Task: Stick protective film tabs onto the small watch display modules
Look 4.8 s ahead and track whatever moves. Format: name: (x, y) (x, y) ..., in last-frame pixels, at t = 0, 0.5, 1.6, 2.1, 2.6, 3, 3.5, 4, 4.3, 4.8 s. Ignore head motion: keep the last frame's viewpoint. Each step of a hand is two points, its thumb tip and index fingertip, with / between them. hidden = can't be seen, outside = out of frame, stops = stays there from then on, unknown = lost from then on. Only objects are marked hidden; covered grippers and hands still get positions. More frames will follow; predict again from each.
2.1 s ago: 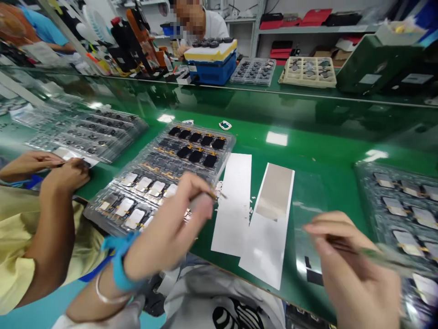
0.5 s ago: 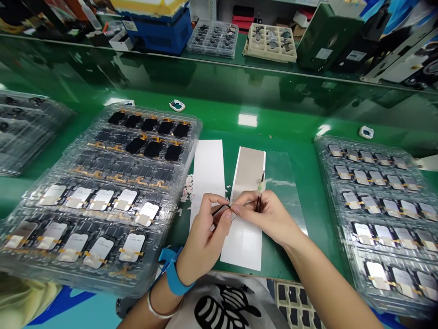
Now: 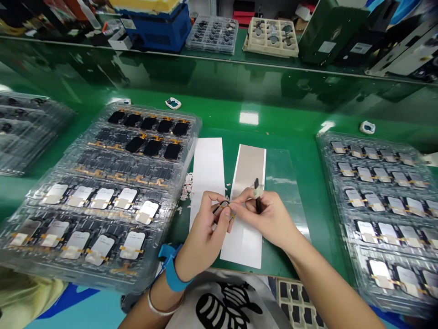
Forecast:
black tweezers with taped handle: (258, 197) (304, 194) (335, 202) (314, 210) (318, 219) (316, 223) (302, 224) stops
watch display module with orange flex cable: (222, 208) (246, 219) (232, 206) (231, 206) (237, 213) (237, 215) (237, 211) stops
small gray film tab: hidden hidden (276, 192) (253, 199) (249, 194) (247, 197) (242, 210) stops
left hand: (228, 207)/(225, 209) (249, 222)/(256, 216) (233, 200)/(234, 200) (237, 201)/(234, 199) (233, 205)/(233, 209) (229, 203)/(234, 208) (232, 203)/(238, 202) (235, 204)/(238, 206) stops
right hand: (230, 204)/(233, 211) (279, 191)/(277, 195) (310, 194)/(319, 196) (286, 202)/(296, 204) (281, 207)/(289, 206) (280, 210)/(289, 208) (273, 215)/(285, 218) stops

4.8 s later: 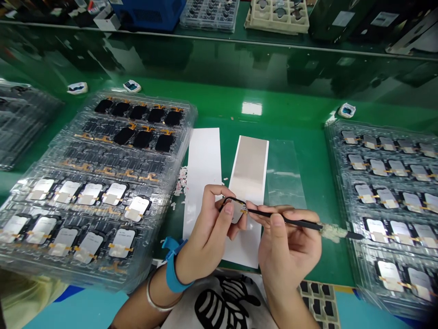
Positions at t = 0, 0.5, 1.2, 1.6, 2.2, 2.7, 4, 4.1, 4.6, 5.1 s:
black tweezers with taped handle: (303, 224) (307, 226) (351, 237) (345, 238) (348, 235) (358, 235) (362, 237) (360, 236) (373, 254) (340, 252)
watch display module with orange flex cable: (235, 209) (232, 209) (282, 244) (285, 252) (278, 245) (258, 217) (254, 223) (254, 223) (256, 215) (248, 207)
small gray film tab: (239, 209) (238, 211) hidden hidden hidden (262, 223) (254, 231) (254, 230) hidden hidden
left hand: (230, 201)/(235, 203) (237, 202)/(231, 204) (285, 245)/(288, 248) (286, 253)/(289, 253) (281, 245)/(286, 248) (276, 219)/(287, 228) (251, 203)/(280, 231) (251, 204)/(280, 233) (266, 218)/(279, 207) (253, 212)/(259, 181)
right hand: (272, 213)/(285, 216) (283, 218)/(295, 222) (312, 232)/(315, 232) (310, 236)/(314, 235) (318, 232)/(324, 232) (323, 230)/(334, 230) (323, 229)/(331, 230) (324, 230)/(331, 230) (317, 235)/(334, 241) (287, 226)/(307, 232)

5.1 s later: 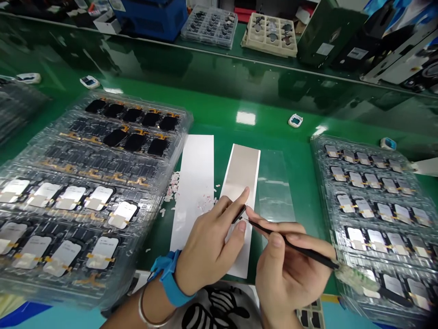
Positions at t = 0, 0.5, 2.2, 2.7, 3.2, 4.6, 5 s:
black tweezers with taped handle: (322, 259) (318, 253) hidden hidden hidden (258, 243) (244, 247)
watch display module with orange flex cable: (239, 215) (238, 214) (183, 278) (24, 150) hidden (45, 155) (45, 155)
watch display module with orange flex cable: (114, 137) (114, 137) (114, 137) (114, 137) (121, 137) (220, 221) (215, 219)
left hand: (243, 220)/(250, 189) (241, 220)/(250, 187) (184, 256)/(209, 211) (37, 149)/(46, 146) (127, 135)/(119, 130) (228, 222)/(227, 225) (225, 218)/(228, 218)

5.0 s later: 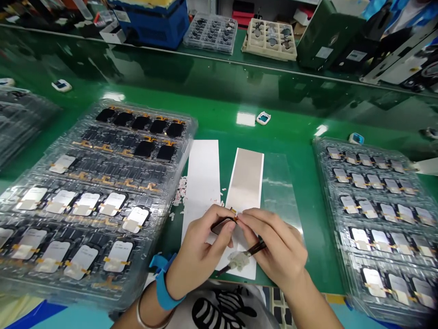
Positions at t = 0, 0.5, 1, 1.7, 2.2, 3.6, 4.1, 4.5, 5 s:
black tweezers with taped handle: (253, 249) (254, 233) (250, 193) (259, 200) (258, 207) (285, 201) (283, 199) (329, 211) (338, 213)
watch display module with orange flex cable: (224, 222) (220, 225) (220, 222) (215, 220) (216, 218) (249, 237) (248, 235) (232, 217) (232, 217)
small gray film tab: hidden hidden hidden hidden hidden (241, 203) (240, 205) (268, 199) (274, 199)
left hand: (233, 221)/(237, 222) (229, 224)/(233, 227) (226, 222)/(230, 221) (222, 218)/(218, 219) (218, 214)/(218, 216) (240, 239)/(248, 240) (242, 236)/(252, 227) (231, 208)/(228, 213) (236, 211)/(229, 208)
right hand: (244, 223)/(240, 217) (241, 214)/(236, 216) (226, 198)/(229, 203) (225, 216)/(227, 224) (226, 213)/(225, 220) (257, 198)/(260, 200) (259, 197)/(263, 201) (296, 199)/(303, 204) (307, 199)/(316, 205)

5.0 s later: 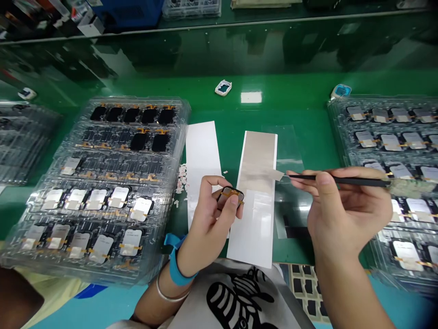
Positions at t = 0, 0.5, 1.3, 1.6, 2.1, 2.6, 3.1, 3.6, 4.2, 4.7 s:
black tweezers with taped handle: (359, 181) (353, 181) (303, 203) (302, 203) (303, 204) (311, 207) (372, 216) (352, 219) (374, 220) (374, 257)
watch display module with orange flex cable: (231, 198) (227, 200) (226, 202) (226, 202) (227, 202) (223, 200) (253, 218) (287, 236) (286, 234) (259, 213)
small gray film tab: (277, 175) (273, 176) (230, 201) (231, 202) (231, 203) hidden hidden hidden hidden hidden
left hand: (236, 192)/(229, 190) (234, 194)/(226, 191) (219, 198)/(228, 194) (222, 194)/(229, 195) (223, 193)/(229, 195) (232, 193)/(222, 195) (257, 216)/(262, 221) (284, 238)/(293, 237) (286, 234)/(294, 233) (263, 213)/(279, 192)
right hand: (318, 169)/(331, 175) (312, 170)/(322, 175) (267, 195)/(280, 200) (266, 197)/(280, 201) (267, 197)/(280, 199) (278, 200)/(291, 202) (323, 212)/(333, 212) (310, 218)/(314, 215) (326, 215)/(338, 217) (301, 229)/(329, 239)

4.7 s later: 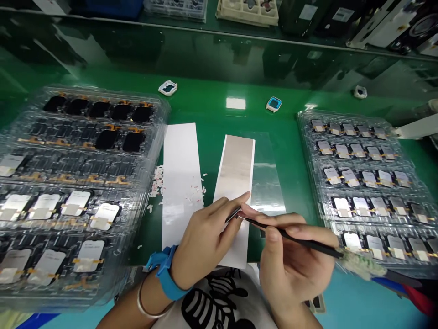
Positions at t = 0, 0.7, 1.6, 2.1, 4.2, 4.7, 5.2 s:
black tweezers with taped handle: (322, 248) (304, 240) (302, 243) (306, 234) hidden hidden (230, 218)
watch display module with orange flex cable: (234, 215) (228, 205) (228, 203) (229, 206) hidden outside outside
watch display module with orange flex cable: (107, 140) (107, 140) (107, 140) (107, 140) (106, 137) (111, 198) (189, 200)
left hand: (238, 214)/(253, 194) (233, 213)/(240, 177) (231, 213)/(238, 177) (232, 211)/(240, 179) (113, 136)/(103, 134) (95, 192)/(115, 186) (201, 197)/(203, 195)
right hand: (269, 227)/(289, 235) (256, 219)/(275, 225) (250, 222)/(269, 226) (258, 219)/(278, 222) unknown

